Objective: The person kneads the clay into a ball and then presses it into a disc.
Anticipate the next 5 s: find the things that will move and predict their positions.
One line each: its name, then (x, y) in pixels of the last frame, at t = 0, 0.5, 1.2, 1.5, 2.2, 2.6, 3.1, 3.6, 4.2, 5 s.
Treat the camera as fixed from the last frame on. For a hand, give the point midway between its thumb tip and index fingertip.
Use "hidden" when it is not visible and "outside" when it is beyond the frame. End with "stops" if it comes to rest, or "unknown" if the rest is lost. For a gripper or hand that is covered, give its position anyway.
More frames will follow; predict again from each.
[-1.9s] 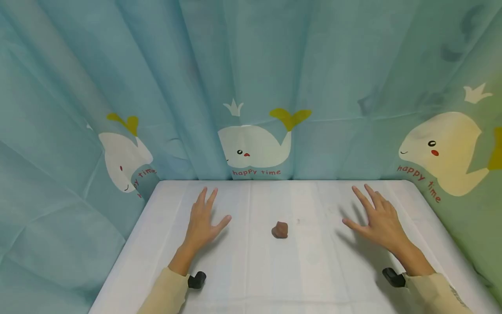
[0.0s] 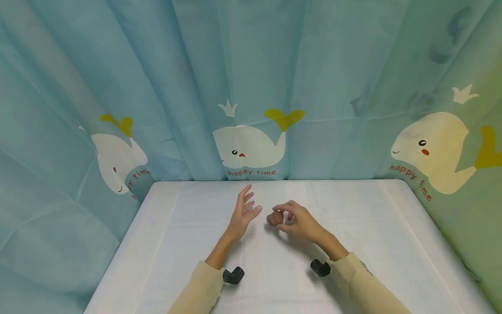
brown lump of clay: (275, 218) (272, 210) (280, 217) (281, 218) (282, 221) (285, 224) (285, 223) (284, 224) (287, 222) (283, 220)
left hand: (255, 195) (267, 185) (274, 186) (275, 186) (273, 184) (276, 188) (276, 189) (274, 183) (278, 180) (275, 177)
right hand: (275, 220) (272, 213) (280, 196) (284, 192) (293, 186) (298, 184) (298, 181) (297, 185) (299, 187) (294, 187)

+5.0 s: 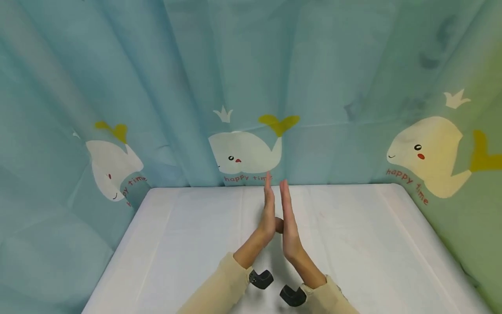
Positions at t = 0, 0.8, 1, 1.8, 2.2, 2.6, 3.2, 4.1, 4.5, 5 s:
left hand: (271, 182) (271, 193) (272, 190) (270, 187) (274, 194) (268, 186) (269, 184) (266, 181) (273, 187) (278, 191)

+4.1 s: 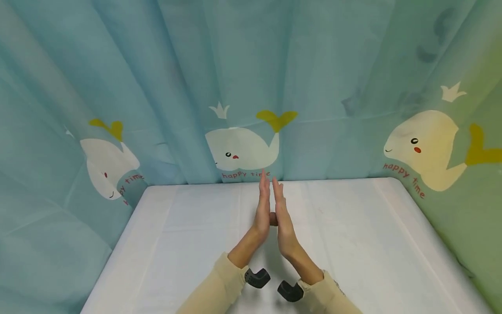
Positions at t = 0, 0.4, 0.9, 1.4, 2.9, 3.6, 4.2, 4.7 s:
brown lump of clay: (274, 219) (283, 218) (283, 223) (283, 226) (283, 222) (274, 229) (277, 228) (283, 228)
left hand: (264, 178) (270, 183) (275, 187) (274, 191) (272, 182) (266, 183) (267, 185) (273, 187)
right hand: (279, 189) (292, 181) (294, 185) (292, 186) (295, 187) (283, 199) (283, 196) (288, 191)

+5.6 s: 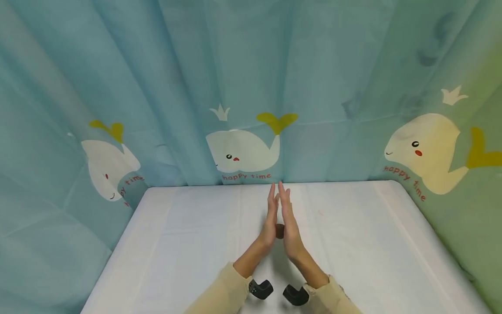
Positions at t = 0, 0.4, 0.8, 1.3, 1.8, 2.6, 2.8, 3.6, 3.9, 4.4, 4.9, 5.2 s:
right hand: (284, 194) (286, 198) (291, 188) (288, 188) (283, 194) (294, 186) (293, 190) (292, 196) (297, 191) (287, 200) (295, 189) (287, 193)

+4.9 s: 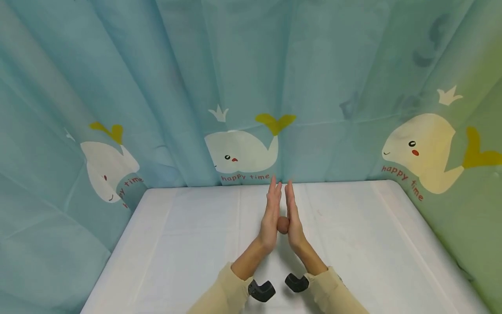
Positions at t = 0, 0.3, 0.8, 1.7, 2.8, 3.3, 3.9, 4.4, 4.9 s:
right hand: (293, 189) (285, 193) (285, 196) (284, 200) (291, 188) (284, 191) (282, 190) (283, 196) (288, 191)

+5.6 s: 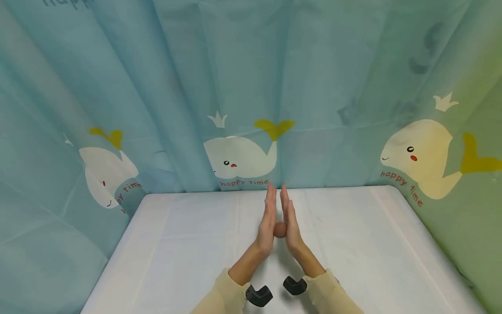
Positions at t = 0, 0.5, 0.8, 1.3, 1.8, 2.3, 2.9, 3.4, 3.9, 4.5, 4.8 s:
brown lump of clay: (280, 229) (283, 231) (275, 232) (278, 233) (285, 232) (286, 232) (279, 235) (279, 236) (279, 237) (284, 237) (290, 233)
left hand: (268, 191) (273, 196) (266, 190) (265, 190) (273, 194) (277, 200) (270, 195) (273, 195) (271, 189) (278, 189) (280, 197)
right hand: (287, 193) (291, 190) (285, 198) (291, 197) (296, 191) (296, 183) (286, 195) (291, 195) (287, 203) (293, 201) (301, 189)

